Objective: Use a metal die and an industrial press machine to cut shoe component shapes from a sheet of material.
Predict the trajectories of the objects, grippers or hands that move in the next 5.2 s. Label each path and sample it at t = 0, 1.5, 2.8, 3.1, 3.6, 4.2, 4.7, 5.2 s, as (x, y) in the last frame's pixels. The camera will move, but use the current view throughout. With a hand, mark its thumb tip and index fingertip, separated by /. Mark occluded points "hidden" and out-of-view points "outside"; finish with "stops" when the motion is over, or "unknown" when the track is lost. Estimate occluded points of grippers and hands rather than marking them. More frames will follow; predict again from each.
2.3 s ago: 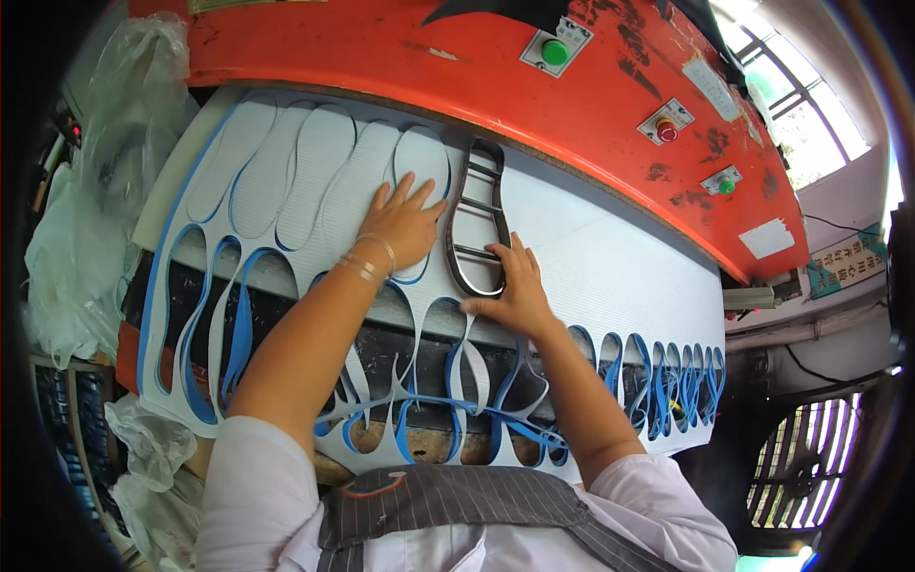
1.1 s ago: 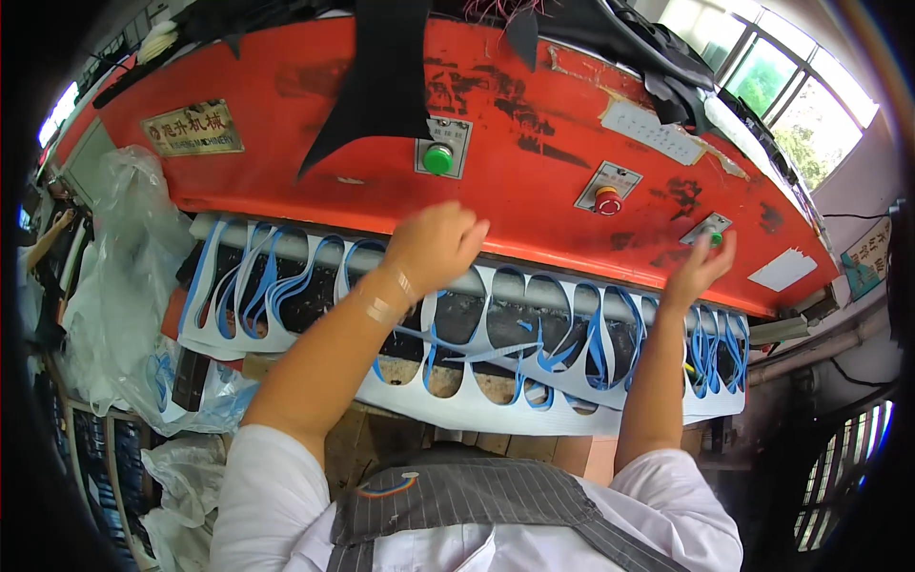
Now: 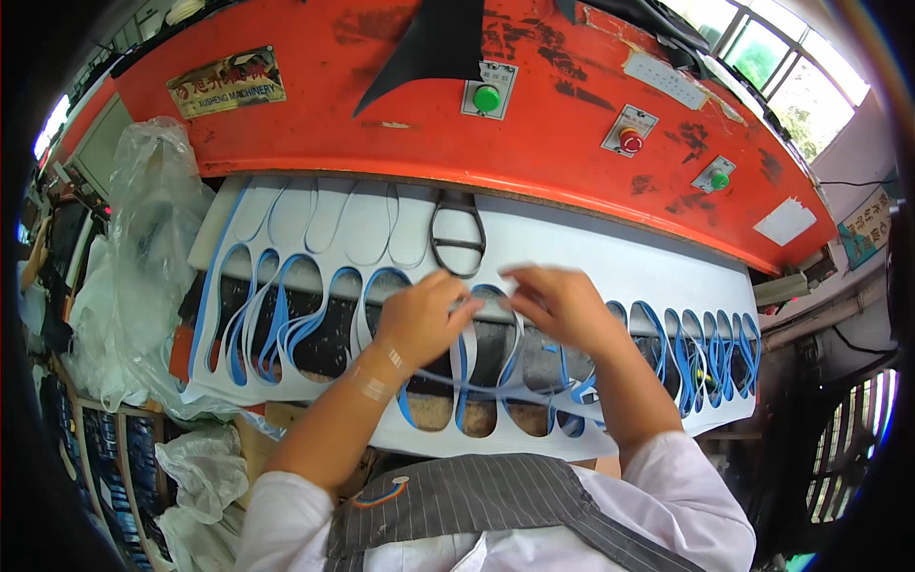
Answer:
sole-shaped metal cutting die: (457, 229) (481, 235) (544, 283) (544, 283) (544, 283) (505, 242) (499, 226) (524, 225)
white and blue foam sheet: (479, 293) (465, 301) (551, 336) (528, 329) (504, 292) (496, 282) stops
left hand: (477, 308)/(463, 302) (460, 217)/(463, 200) (525, 202)/(504, 215) (532, 376)/(505, 380) (523, 400)/(501, 395) (485, 299)/(478, 294) (471, 284)/(466, 278) (493, 287)/(471, 265)
right hand: (511, 309)/(506, 277) (487, 257)/(512, 217) (742, 207)/(771, 212) (579, 399)/(582, 368) (541, 439)/(552, 400) (494, 293)/(490, 285) (463, 236)/(458, 224) (515, 209)/(514, 202)

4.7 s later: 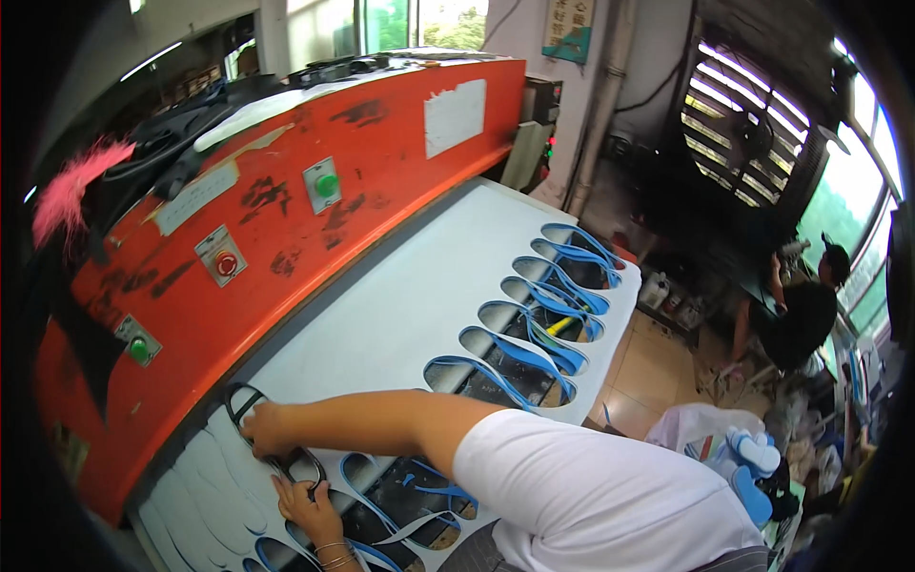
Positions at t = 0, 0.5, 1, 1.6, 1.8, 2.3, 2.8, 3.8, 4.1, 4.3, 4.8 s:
sole-shaped metal cutting die: (272, 436) (266, 428) (314, 409) (306, 427) (312, 438) hidden hidden (306, 412) (311, 397) (307, 401) (318, 413)
white and blue foam sheet: (386, 408) (386, 408) (386, 408) (375, 454) (368, 459) (333, 463) (357, 485) (390, 436) stops
left hand: (319, 486)/(310, 487) (334, 472)/(307, 471) (297, 434)/(288, 412) (320, 456)/(311, 437) (308, 459)/(297, 441) (235, 448)/(245, 465) (427, 538)/(416, 546) (351, 448)/(345, 448) (359, 449)/(348, 443) (357, 458)/(348, 453) (365, 452)/(351, 453)
right hand: (276, 458)/(266, 451) (264, 412)/(254, 410) (300, 391)/(302, 361) (364, 458)/(337, 415) (354, 453)/(324, 399) (358, 252)/(361, 203) (474, 527)/(470, 485) (357, 449)/(360, 436) (365, 442)/(363, 434) (361, 453)/(359, 444) (315, 423)/(292, 428)

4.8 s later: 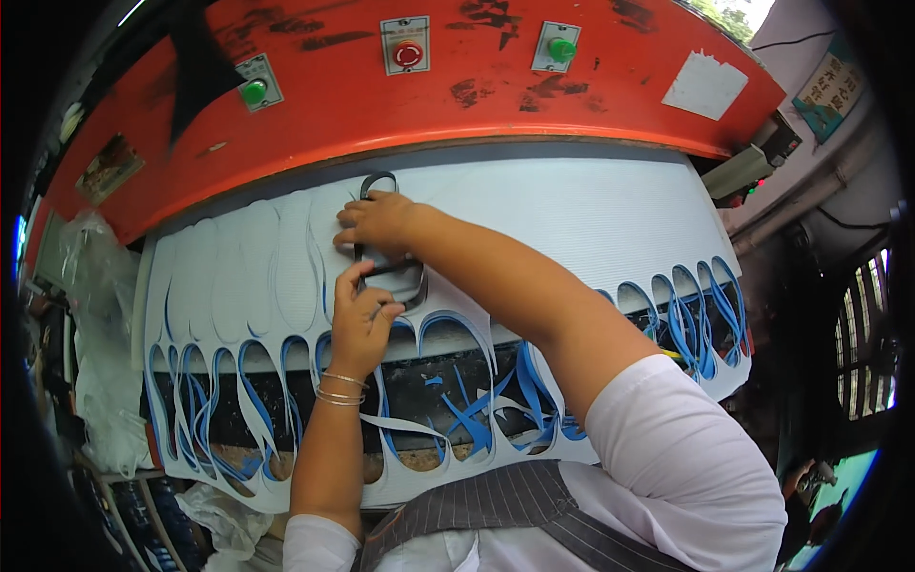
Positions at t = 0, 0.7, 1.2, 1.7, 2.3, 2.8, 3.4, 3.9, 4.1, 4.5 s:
sole-shaped metal cutting die: (389, 246) (484, 240) (484, 240) (512, 259) (443, 241) (444, 269) (417, 282) (390, 295) (381, 299) (436, 300)
white and blue foam sheet: (436, 312) (491, 291) (513, 280) (453, 316) (430, 321) (430, 324) (428, 384) (426, 367) (427, 359) (431, 338)
left hand: (407, 315)/(392, 307) (379, 241)/(375, 215) (369, 239)/(367, 212) (388, 214)/(388, 194) (403, 220)/(408, 195) (399, 243)/(393, 227) (334, 344)/(332, 356) (446, 449)/(430, 450) (446, 450)/(430, 451) (463, 357)/(452, 349)
right hand: (375, 250)/(346, 241) (528, 205)/(539, 218) (634, 249)/(637, 259) (536, 351)/(533, 281) (458, 323)/(466, 265) (454, 333)/(463, 259) (591, 269)/(609, 238) (495, 447)/(529, 423) (499, 451)/(531, 423) (485, 341)/(478, 325)

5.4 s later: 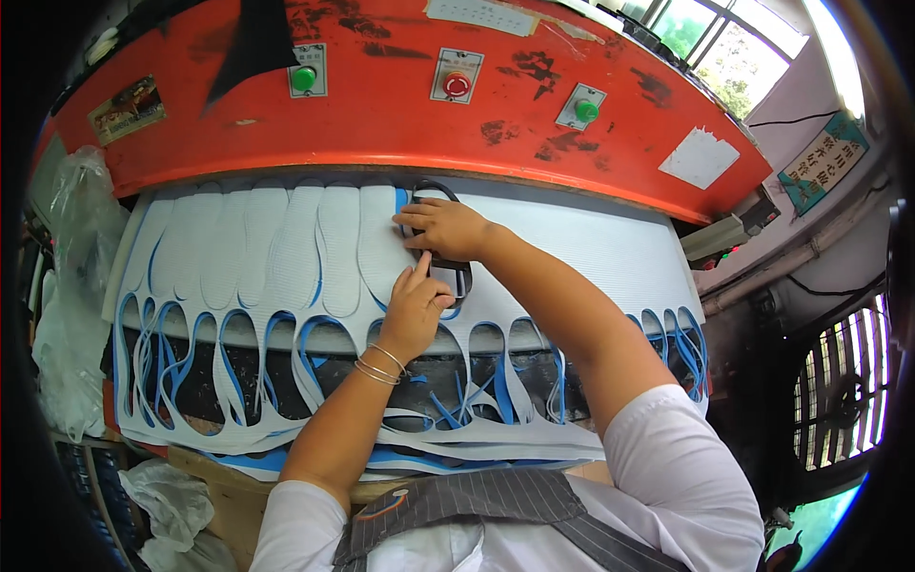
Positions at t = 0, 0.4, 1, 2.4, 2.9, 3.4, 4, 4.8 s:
sole-shaped metal cutting die: (439, 246) (513, 188) (490, 252) (532, 262) (532, 262) (532, 262) (490, 222) (585, 229)
white and blue foam sheet: (415, 312) (415, 312) (453, 324) (448, 347) (462, 354) (479, 297) (549, 270) (549, 270)
left hand: (450, 306)/(448, 293) (467, 275)/(440, 267) (450, 226)/(453, 204) (325, 194)/(304, 227) (466, 444)/(446, 449) (468, 430)/(431, 438) (482, 298)/(473, 289) (548, 267)/(537, 256)
right hand: (427, 251)/(406, 246) (506, 187)/(517, 177) (493, 312)/(497, 255) (653, 158)/(697, 145) (532, 435)/(547, 414) (543, 425)/(556, 411) (442, 220)/(422, 212) (593, 213)/(593, 212)

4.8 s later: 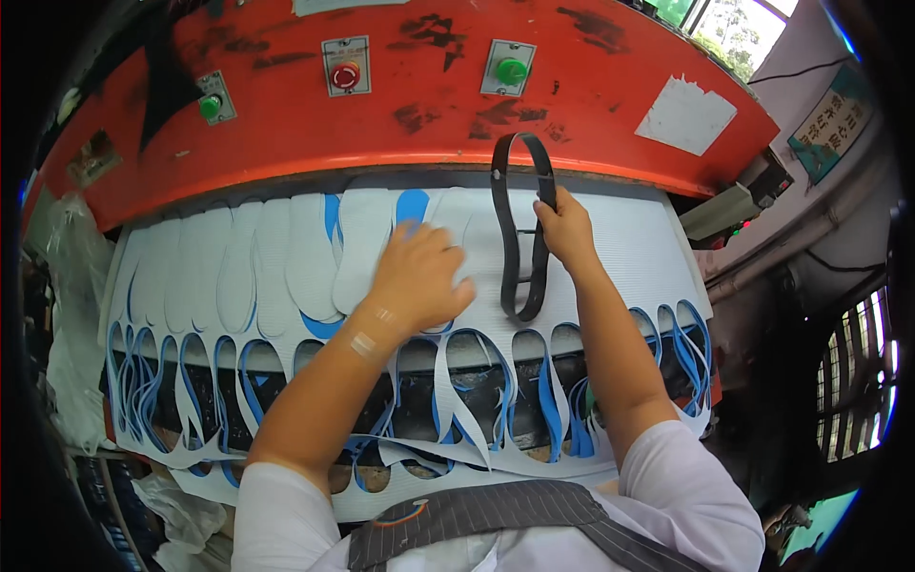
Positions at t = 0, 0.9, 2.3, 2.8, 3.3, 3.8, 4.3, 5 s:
sole-shaped metal cutting die: (523, 226) (470, 250) hidden (479, 259) (476, 251) (471, 248) (528, 241) (526, 257)
white and blue foam sheet: (422, 329) (415, 333) (404, 383) (399, 361) (419, 333) (419, 333) (419, 333) (439, 320)
left hand: (465, 280)/(454, 266) (425, 238)/(429, 210) (487, 469)/(469, 457) (507, 474)/(462, 459) (505, 319)/(475, 313) (499, 319)/(453, 282) (482, 246)/(476, 221) (491, 282)/(492, 255)
right hand: (539, 204)/(542, 201) (472, 337)/(483, 280) (533, 430)/(546, 402) (535, 431)/(550, 406) (476, 262)/(459, 259) (460, 263)/(463, 260) (525, 207)/(527, 200) (535, 329)/(545, 277)

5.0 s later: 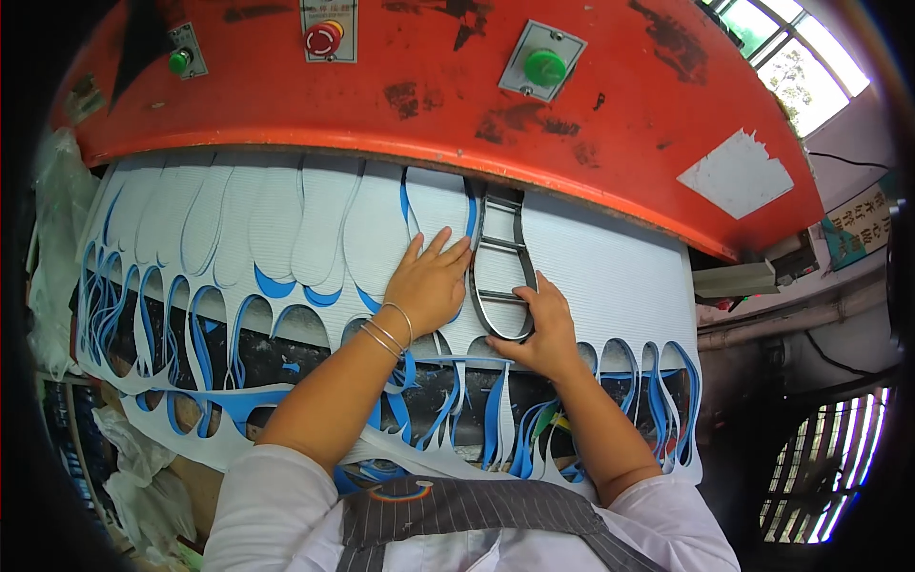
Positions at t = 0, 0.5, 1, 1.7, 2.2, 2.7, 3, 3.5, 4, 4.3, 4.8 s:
sole-shaped metal cutting die: (502, 262) (502, 262) (502, 262) (502, 262) (502, 262) (498, 261) (486, 246) (571, 233) (541, 249) (544, 250) (536, 272)
white and blue foam sheet: (386, 315) (295, 384) (295, 384) (390, 384) (444, 353) (418, 322) (418, 322) (418, 322) (418, 322) (448, 317) (398, 329)
left hand: (458, 280)/(467, 251) (140, 163)/(105, 150) (206, 182)/(153, 155) (481, 412)/(473, 396) (494, 412)/(470, 413) (511, 336)/(497, 326) (516, 333)/(502, 329) (512, 327)/(494, 300) (496, 220)/(500, 196) (491, 216)/(498, 191) (498, 243)/(501, 229)
right hand: (493, 341)/(517, 289) (525, 187)/(583, 151) (546, 298)/(574, 283) (537, 420)/(555, 398) (542, 419)/(566, 401) (516, 285)/(495, 252) (496, 269)/(451, 238) (583, 192)/(584, 181) (562, 227)/(566, 220) (532, 344)/(545, 276) (530, 350)/(544, 281)

